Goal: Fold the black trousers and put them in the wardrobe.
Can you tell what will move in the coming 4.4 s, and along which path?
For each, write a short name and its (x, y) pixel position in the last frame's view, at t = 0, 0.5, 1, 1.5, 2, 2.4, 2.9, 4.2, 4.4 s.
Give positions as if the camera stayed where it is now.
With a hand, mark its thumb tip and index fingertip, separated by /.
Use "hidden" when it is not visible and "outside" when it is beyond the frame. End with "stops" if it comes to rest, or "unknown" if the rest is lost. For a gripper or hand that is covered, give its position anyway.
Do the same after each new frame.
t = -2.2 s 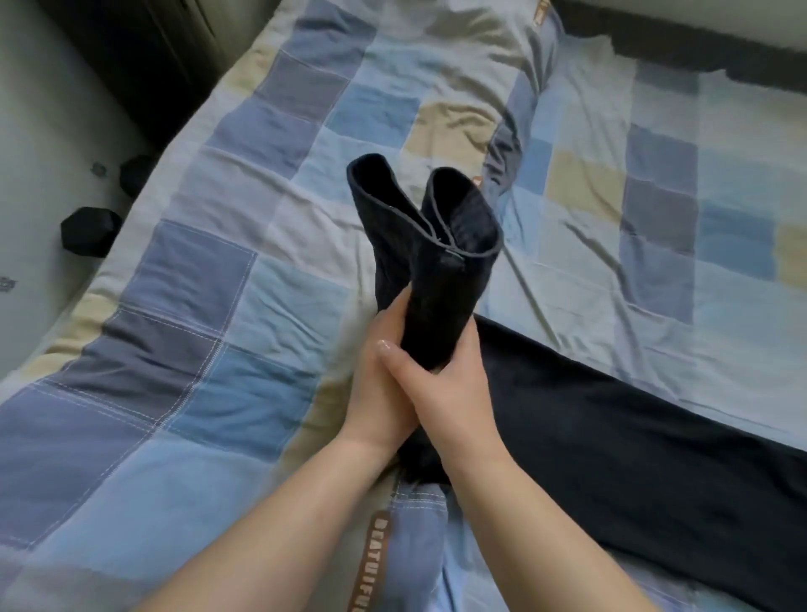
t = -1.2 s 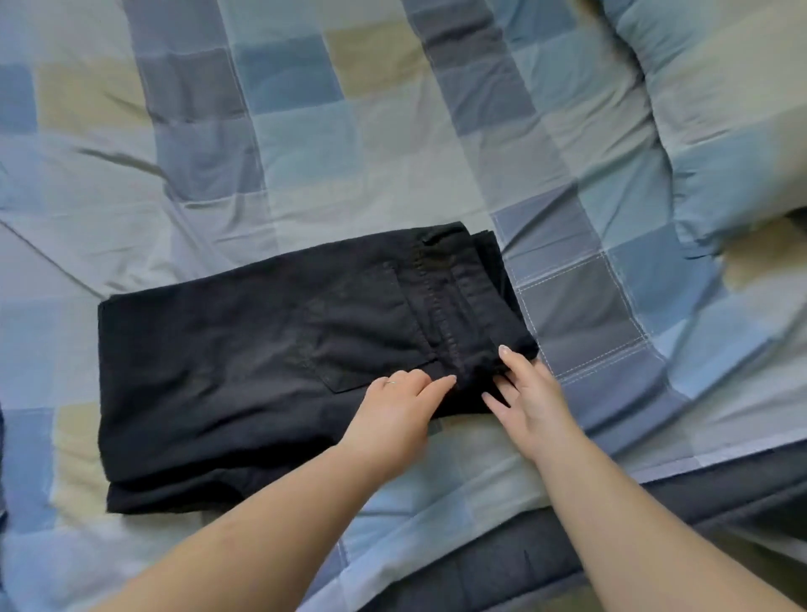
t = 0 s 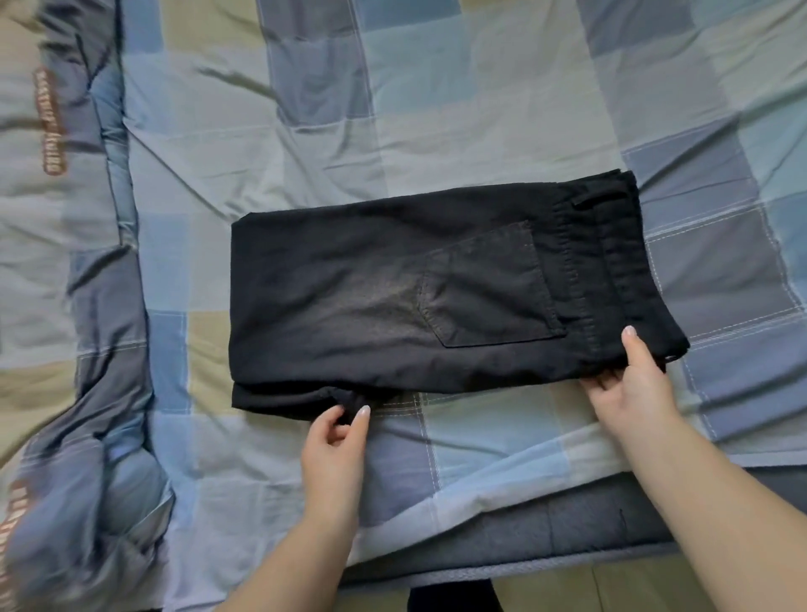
black trousers: (441, 293) (442, 299) (447, 304) (411, 307) (386, 310) (393, 313) (416, 307) (568, 280) (561, 284)
left hand: (359, 404)/(347, 407) (314, 419)/(320, 433) (245, 400)/(256, 415) (222, 337)/(229, 337) (241, 262)/(236, 281) (244, 242)/(251, 252) (267, 320)/(277, 323) (623, 330)/(626, 284) (581, 318)/(587, 264)
right hand: (618, 324)/(613, 326) (611, 319)/(616, 315) (501, 366)/(497, 401) (235, 418)/(231, 429) (247, 421)/(245, 446) (233, 428)/(226, 448) (345, 343)/(375, 300) (673, 262)/(654, 279) (665, 266)/(668, 251)

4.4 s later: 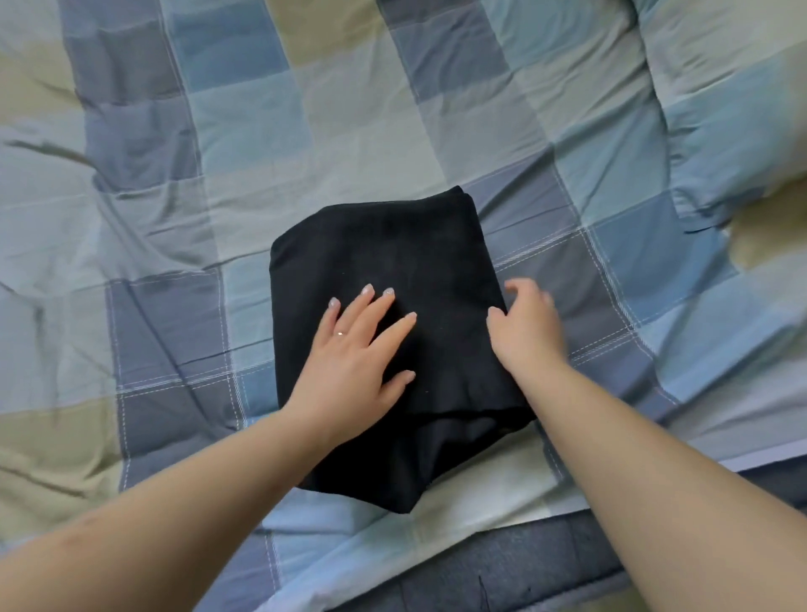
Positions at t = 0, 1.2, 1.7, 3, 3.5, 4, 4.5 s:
black trousers: (393, 334) (360, 358) (374, 358) hidden hidden hidden hidden
left hand: (408, 371)/(409, 313) (356, 431)/(351, 372) (351, 379)/(312, 301) unknown
right hand: (495, 304)/(502, 287) (413, 320)/(428, 265) (431, 364)/(464, 279) unknown

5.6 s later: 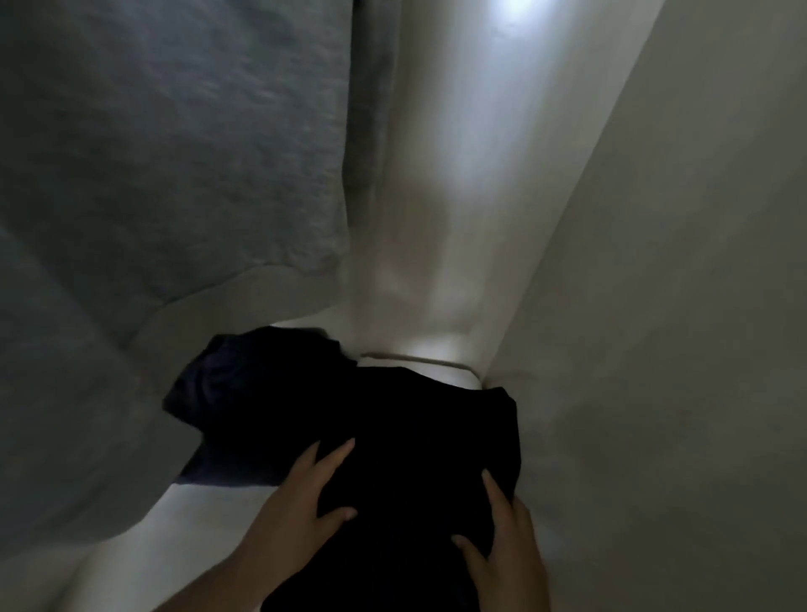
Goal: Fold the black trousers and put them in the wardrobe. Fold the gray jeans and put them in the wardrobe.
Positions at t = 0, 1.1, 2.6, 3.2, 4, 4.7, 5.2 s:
black trousers: (410, 492) (431, 417) outside outside hidden hidden hidden
left hand: (354, 505)/(354, 437) (417, 463)/(408, 428) outside unknown
right hand: (460, 522)/(489, 460) (423, 473)/(447, 442) outside unknown

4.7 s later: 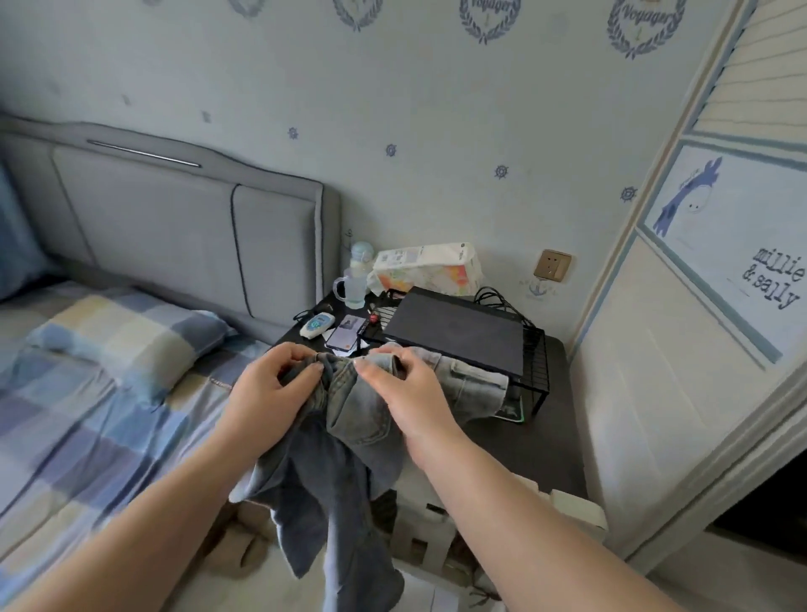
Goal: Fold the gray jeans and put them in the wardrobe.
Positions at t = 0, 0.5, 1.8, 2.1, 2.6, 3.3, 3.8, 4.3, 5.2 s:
gray jeans: (340, 467) outside hidden hidden hidden hidden hidden hidden hidden
left hand: (319, 364)/(324, 364) outside unknown
right hand: (353, 362)/(362, 357) outside unknown

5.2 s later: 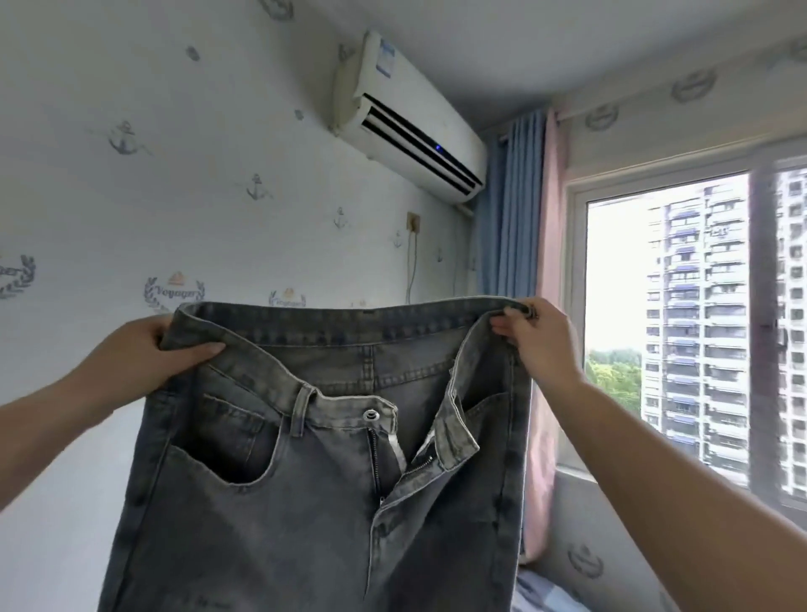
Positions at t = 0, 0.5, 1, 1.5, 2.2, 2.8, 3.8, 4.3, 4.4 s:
gray jeans: (340, 530) (671, 607) outside outside outside outside outside outside outside
left hand: (230, 343)/(222, 332) (533, 382)/(528, 382) outside outside outside outside outside unknown
right hand: (508, 312)/(503, 312) outside outside (635, 542)/(627, 538) outside outside outside unknown

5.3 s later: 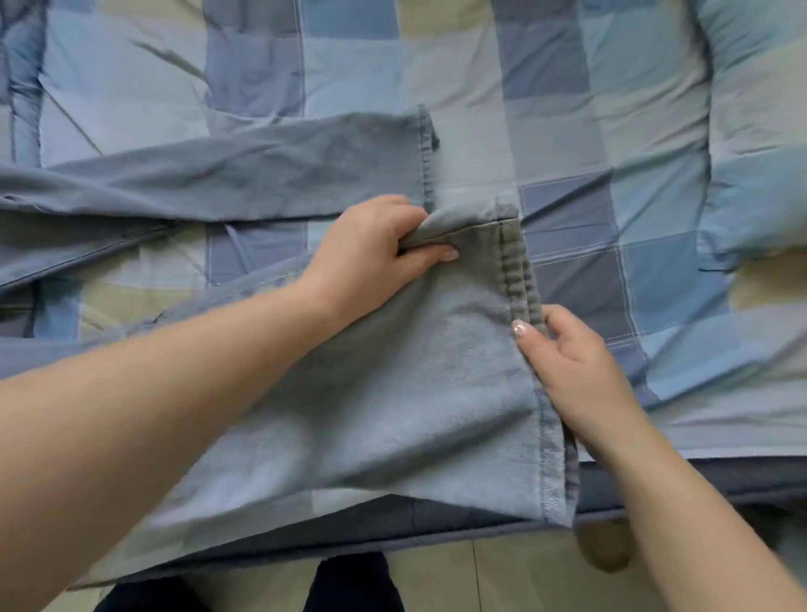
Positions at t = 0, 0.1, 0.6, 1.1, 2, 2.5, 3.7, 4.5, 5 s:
gray jeans: (252, 404) (267, 411) (137, 401) (75, 271) (96, 209) (92, 231) (149, 217) (39, 277) (29, 286)
left hand: (451, 249)/(412, 251) (458, 273)/(448, 238) (338, 414)/(333, 379) (233, 271)/(235, 254) (245, 200)/(252, 173) (239, 227)/(252, 223) (167, 140)/(146, 88) (168, 294)/(179, 281) (148, 293)/(176, 254)
right hand: (505, 323)/(503, 332) (527, 347)/(528, 348) (474, 427)/(489, 393) (408, 257)/(404, 233) (388, 129)/(374, 105) (385, 202)/(385, 202) (439, 185)/(433, 179) (339, 248)/(327, 238) (229, 160)/(221, 135)

